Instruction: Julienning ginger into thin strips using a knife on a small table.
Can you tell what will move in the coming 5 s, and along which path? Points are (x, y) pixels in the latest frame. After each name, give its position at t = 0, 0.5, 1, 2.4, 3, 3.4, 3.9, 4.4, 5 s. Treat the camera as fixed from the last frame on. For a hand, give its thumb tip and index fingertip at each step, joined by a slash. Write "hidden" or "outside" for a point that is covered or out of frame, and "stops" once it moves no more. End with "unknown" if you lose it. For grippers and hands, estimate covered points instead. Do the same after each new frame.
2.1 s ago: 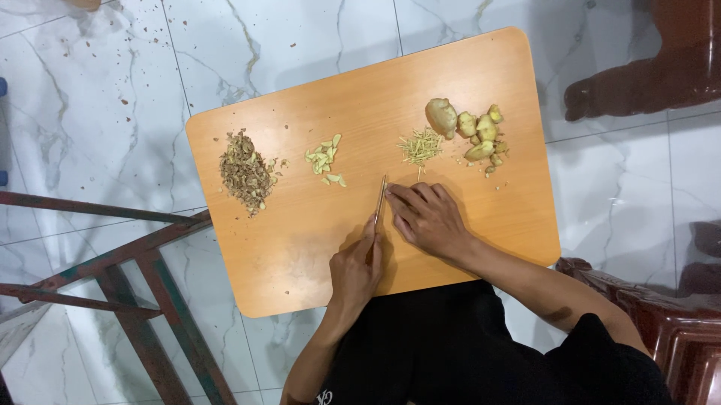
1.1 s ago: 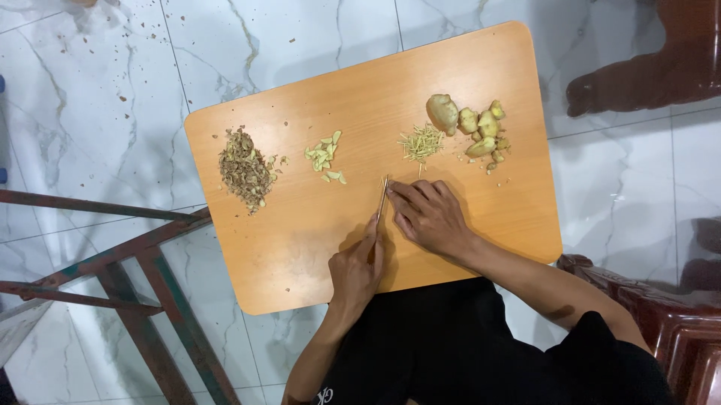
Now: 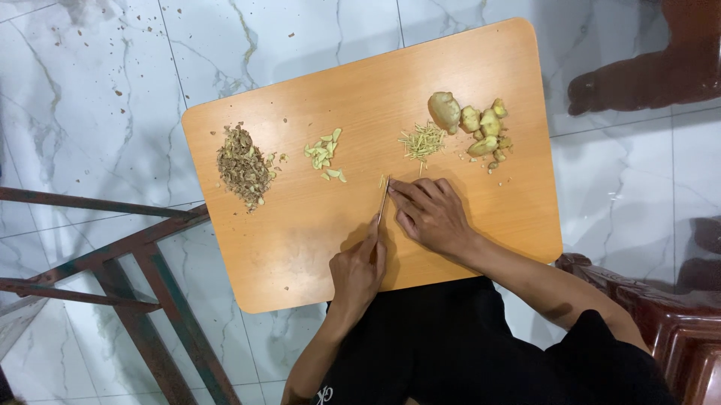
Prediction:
small knife with yellow handle: (377, 224) (377, 225) (378, 225) (379, 219) (359, 231) (327, 224) (327, 222) (326, 219) (344, 221)
thin ginger slice: (389, 183) (388, 184) (389, 184) (392, 184) (391, 187) (374, 189) (409, 149) hidden hidden
left hand: (377, 239)/(379, 216) (377, 242)/(378, 218) (378, 240)/(381, 217) (377, 237)/(382, 212) (363, 245)/(360, 223) (332, 235)/(323, 216) (332, 233)/(324, 215) (330, 231)/(325, 213) (345, 233)/(340, 215)
right hand: (401, 202)/(390, 196) (402, 203)/(391, 196) (403, 203)/(392, 197) (407, 201)/(395, 197) (402, 189)/(394, 185) (376, 189)/(373, 178) (412, 152)/(416, 146) (432, 136)/(438, 146) (421, 138)/(425, 138)

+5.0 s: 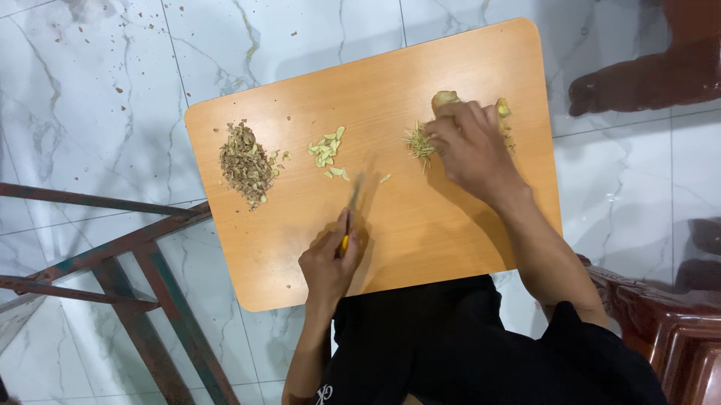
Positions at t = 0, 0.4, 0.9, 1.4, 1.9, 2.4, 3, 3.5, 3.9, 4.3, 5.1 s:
small knife with yellow handle: (349, 219) (355, 230) (365, 220) (389, 202) (390, 200) (383, 201) (408, 204) (392, 203) (405, 207) (408, 207) (406, 214)
thin ginger strip: (385, 178) (385, 178) (391, 177) (427, 150) hidden hidden hidden hidden hidden hidden hidden
left hand: (351, 231)/(345, 213) (352, 241)/(353, 222) (362, 228)/(362, 210) (385, 211)/(387, 190) (386, 208)/(390, 189) (381, 212)/(381, 190) (412, 211)/(416, 192) (397, 208)/(393, 189) (408, 213)/(410, 191) (413, 216)/(412, 193) (410, 219)/(410, 198)
right hand: (428, 136)/(432, 137) (395, 182)/(398, 182) (396, 173)/(400, 172) (434, 146)/(438, 146) (434, 140)/(429, 142) (432, 140)/(436, 140) (441, 142)/(438, 141) (448, 148)/(459, 148) (443, 151)/(455, 153) (438, 149)/(448, 154) (443, 137)/(449, 138)

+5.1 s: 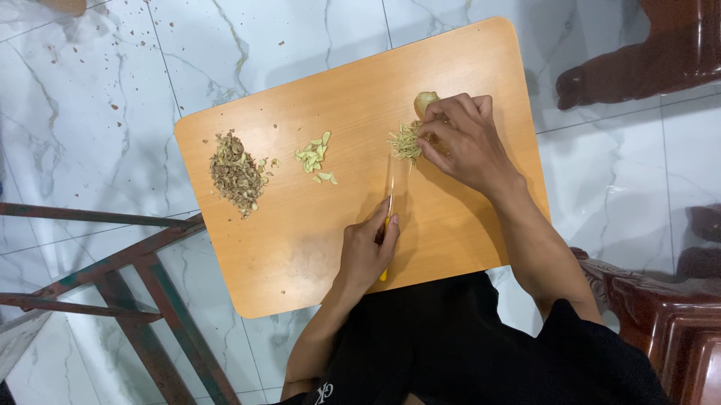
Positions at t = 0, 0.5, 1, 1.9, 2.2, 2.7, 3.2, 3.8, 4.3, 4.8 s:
small knife with yellow handle: (389, 214) (393, 222) (386, 206) (383, 201) (387, 195) (384, 198) (381, 201) (374, 200) (325, 202) (298, 224)
left hand: (393, 219)/(393, 198) (395, 235)/(391, 215) (389, 221)/(385, 198) (385, 214)/(381, 191) (390, 207)/(386, 187) (386, 208)/(382, 186) (384, 215)/(378, 190) (379, 212)/(370, 189) (323, 213)/(327, 189) (297, 234)/(302, 211)
right hand: (419, 136)/(426, 137) (418, 137)/(421, 136) (434, 147)/(436, 140) (424, 133)/(430, 136) (420, 137)/(430, 136) (416, 137)/(423, 140) (419, 144)/(413, 147) (415, 138)/(413, 137) (429, 123)/(428, 130) (356, 177)/(355, 176)

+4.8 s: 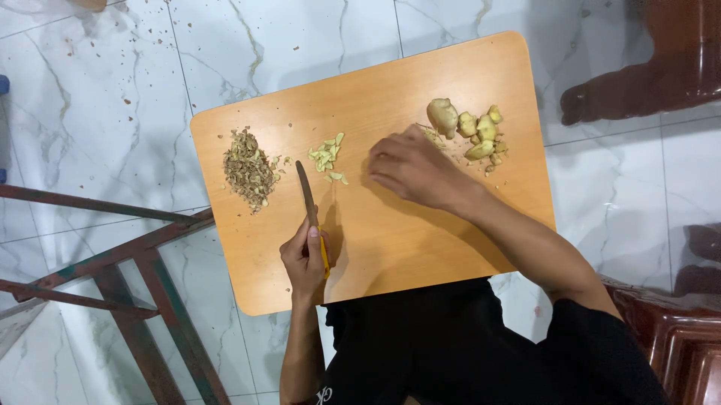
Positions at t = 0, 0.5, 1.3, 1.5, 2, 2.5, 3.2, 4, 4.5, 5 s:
small knife with yellow handle: (314, 219) (314, 222) (355, 221) (364, 222) (368, 223) (369, 223) (370, 222) (374, 211) (375, 212) (370, 227)
thin ginger slice: (339, 138) (336, 139) (381, 183) (381, 184) (385, 184) (384, 184) (384, 185) (384, 190) stops
left hand: (313, 229)/(319, 207) (314, 232)/(315, 212) (355, 235)/(356, 214) (363, 240)/(367, 216) (366, 240)/(371, 215) (365, 241)/(372, 216) (366, 240)/(372, 217) (366, 234)/(373, 208) (371, 235)/(376, 209) (365, 252)/(371, 228)
right hand: (374, 176)/(373, 174) (348, 141)/(339, 138) (394, 194)/(394, 194) (394, 198)/(390, 194) (390, 200)/(387, 193) (392, 200)/(386, 191) (393, 198)/(388, 191) (393, 201)/(390, 196) (387, 209)/(385, 200) (383, 197)/(389, 202)

